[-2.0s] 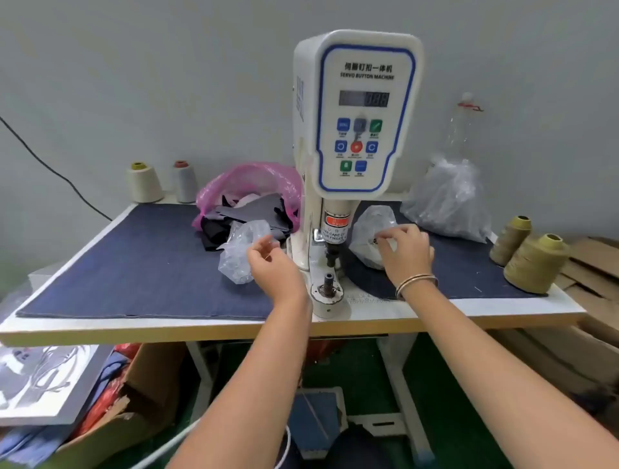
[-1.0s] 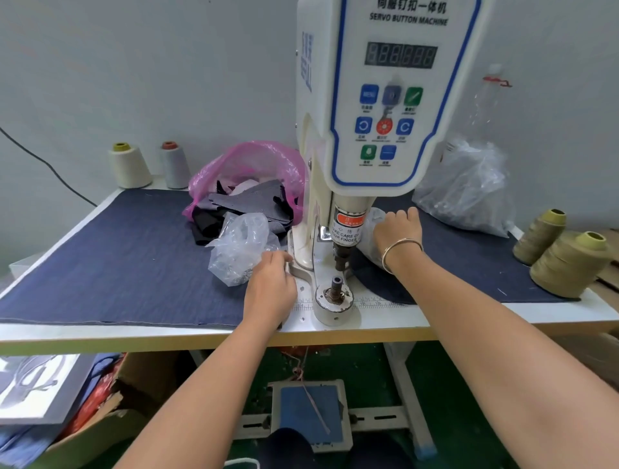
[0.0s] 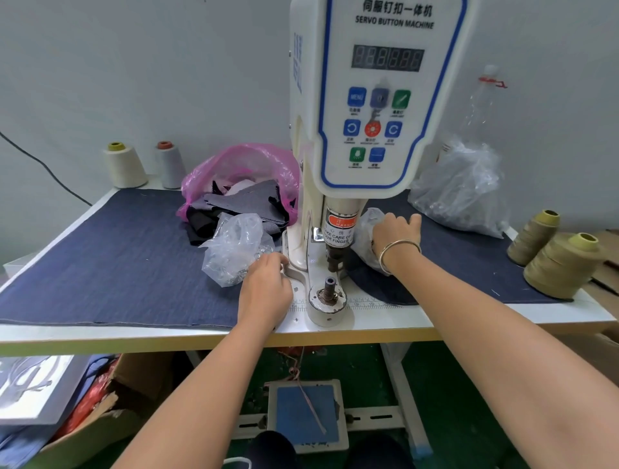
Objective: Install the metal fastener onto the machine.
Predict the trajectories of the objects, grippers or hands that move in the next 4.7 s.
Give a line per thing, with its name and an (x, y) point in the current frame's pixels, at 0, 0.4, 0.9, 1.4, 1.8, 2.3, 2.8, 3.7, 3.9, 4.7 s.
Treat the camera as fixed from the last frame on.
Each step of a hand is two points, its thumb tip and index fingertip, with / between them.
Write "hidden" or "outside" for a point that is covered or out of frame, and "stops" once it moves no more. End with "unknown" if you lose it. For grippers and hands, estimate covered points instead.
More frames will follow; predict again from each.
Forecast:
clear plastic bag of silver fasteners: (236, 249) (236, 249) (236, 249) (236, 249) (236, 249) (236, 249) (236, 249) (245, 247) stops
small brass rivet cap: hidden hidden (348, 263) (333, 275) (334, 273) (332, 273) (331, 274) (334, 271) hidden hidden
left hand: (279, 273)/(284, 261) (279, 273)/(284, 262) (279, 272)/(284, 261) (278, 273)/(284, 261) (279, 273)/(284, 261) (278, 273)/(283, 262) (325, 276)/(332, 273) (214, 235)/(225, 221) (229, 252)/(247, 258) (219, 244)/(226, 256)
right hand: (382, 239)/(379, 233) (381, 228)/(384, 230) (346, 265)/(354, 274) (332, 270)/(329, 278) (335, 269)/(329, 277) (332, 269)/(326, 277) (331, 271)/(321, 275) (338, 269)/(331, 274) (375, 261)/(367, 258) (372, 270)/(363, 268)

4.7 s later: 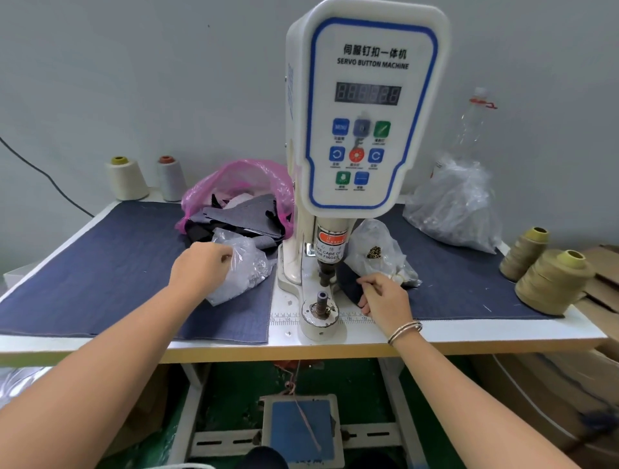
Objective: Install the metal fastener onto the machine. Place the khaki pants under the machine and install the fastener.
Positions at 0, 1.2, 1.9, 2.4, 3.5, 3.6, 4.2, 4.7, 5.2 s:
khaki pants: hidden hidden hidden hidden hidden hidden (254, 362) (252, 349) (170, 370)
clear plastic bag of silver fasteners: (241, 265) (220, 272) stops
left hand: (215, 257)/(222, 269) (316, 297)/(328, 304) (261, 298)/(274, 294) unknown
right hand: (365, 284)/(356, 282) (322, 293)/(322, 294) (323, 289)/(327, 292) unknown

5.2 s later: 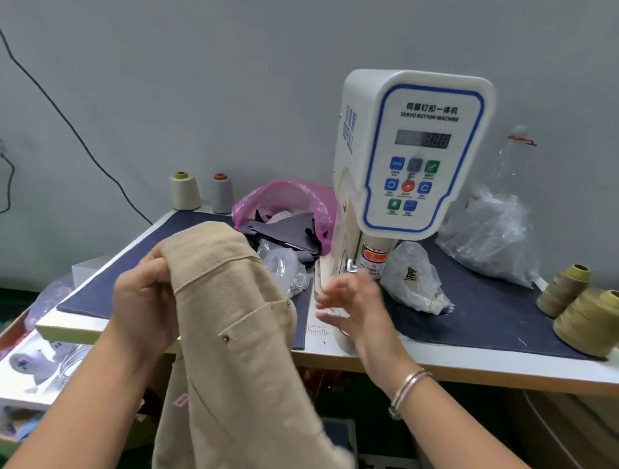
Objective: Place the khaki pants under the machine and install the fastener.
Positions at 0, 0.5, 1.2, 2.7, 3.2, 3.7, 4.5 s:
khaki pants: (237, 353) (250, 303) (219, 332) (355, 395) (342, 400) (344, 395) (357, 387)
left hand: (184, 276)/(206, 257) (190, 227)/(185, 241) (168, 227)/(205, 221) (335, 323)/(317, 330) (352, 305)/(336, 315) (351, 309)/(341, 319) (341, 311)/(333, 318)
right hand: (329, 264)/(312, 297) (252, 210)/(228, 197) (260, 261)/(260, 242) (369, 345)/(369, 281) (357, 350)/(347, 352) (364, 350)/(354, 352) (371, 306)/(376, 319)

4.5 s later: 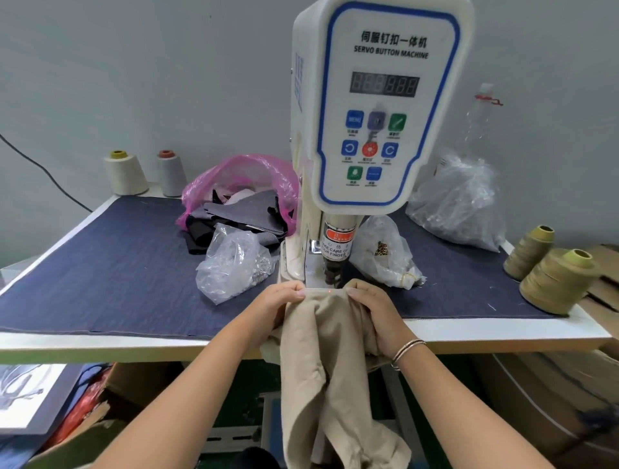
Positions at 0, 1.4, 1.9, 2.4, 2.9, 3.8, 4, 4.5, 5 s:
khaki pants: (329, 377) (324, 379) (324, 378) (325, 377) (328, 383) (294, 401) (290, 384) (271, 378) (273, 374)
small brass rivet cap: hidden hidden hidden (328, 292) (332, 311) hidden hidden hidden hidden
left hand: (307, 298)/(300, 306) (292, 311)/(296, 310) (291, 310)/(295, 309) (291, 310)/(296, 311) (320, 315)/(313, 324) (335, 317)/(338, 318) (305, 297)/(302, 310) (287, 306)/(274, 313) (283, 307)/(275, 312)
right hand: (341, 288)/(346, 302) (350, 300)/(348, 308) (349, 299)/(349, 307) (349, 301)/(349, 308) (353, 314)/(355, 324) (300, 336)/(307, 321) (320, 317)/(312, 292) (378, 237)/(380, 231) (364, 252)/(370, 246)

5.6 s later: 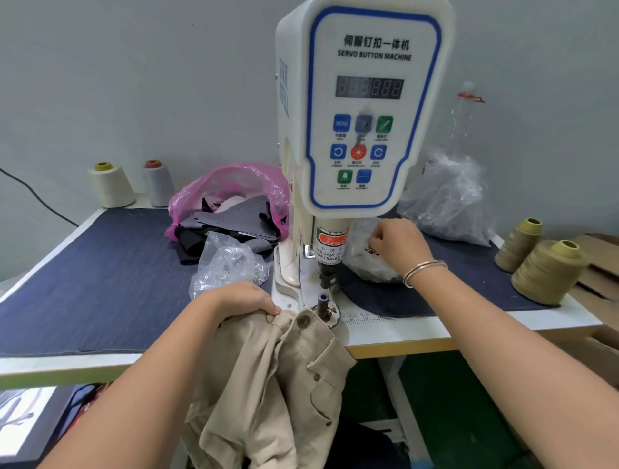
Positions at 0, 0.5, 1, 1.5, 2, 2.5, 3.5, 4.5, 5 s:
khaki pants: (269, 387) (269, 387) (269, 390) (267, 390) (239, 396) stops
small silver rivet tack: hidden hidden hidden hidden hidden hidden (258, 303) (323, 291) (323, 297)
left hand: (277, 314)/(271, 319) (278, 313)/(272, 318) (276, 313)/(271, 315) (278, 308)/(266, 319) (254, 316)/(247, 324) (250, 315)/(256, 308) (253, 315)/(242, 326) stops
right hand: (374, 234)/(379, 243) (324, 287)/(329, 296) (328, 288)/(322, 293) (325, 289)/(319, 296) (220, 255)/(220, 257) (229, 259)/(230, 256) (258, 309)/(258, 304) (320, 293)/(318, 292) (342, 315)/(334, 313)

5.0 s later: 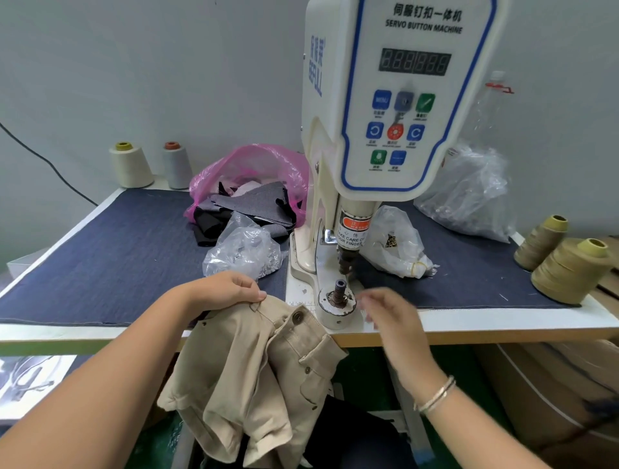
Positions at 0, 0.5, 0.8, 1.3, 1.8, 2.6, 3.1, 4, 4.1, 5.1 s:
khaki pants: (251, 377) (254, 377) (333, 384) (343, 378) (334, 381) (345, 368) (345, 371) (341, 369) (342, 369) (374, 377)
left hand: (267, 294)/(256, 306) (267, 293)/(255, 304) (306, 290)/(313, 269) (332, 283)/(349, 290) (315, 277)/(334, 288) (321, 286)/(315, 304) (320, 285)/(322, 302) (321, 284)/(317, 302) (321, 285)/(317, 300) (300, 298)/(328, 255)
right hand: (359, 302)/(351, 300) (332, 364)/(338, 373) (343, 292)/(344, 304) (354, 351)/(347, 323) (347, 381)/(349, 366) (356, 285)/(346, 286) (353, 283)/(343, 289) (356, 285)/(345, 288) (357, 285)/(347, 288) (327, 265)/(306, 264)

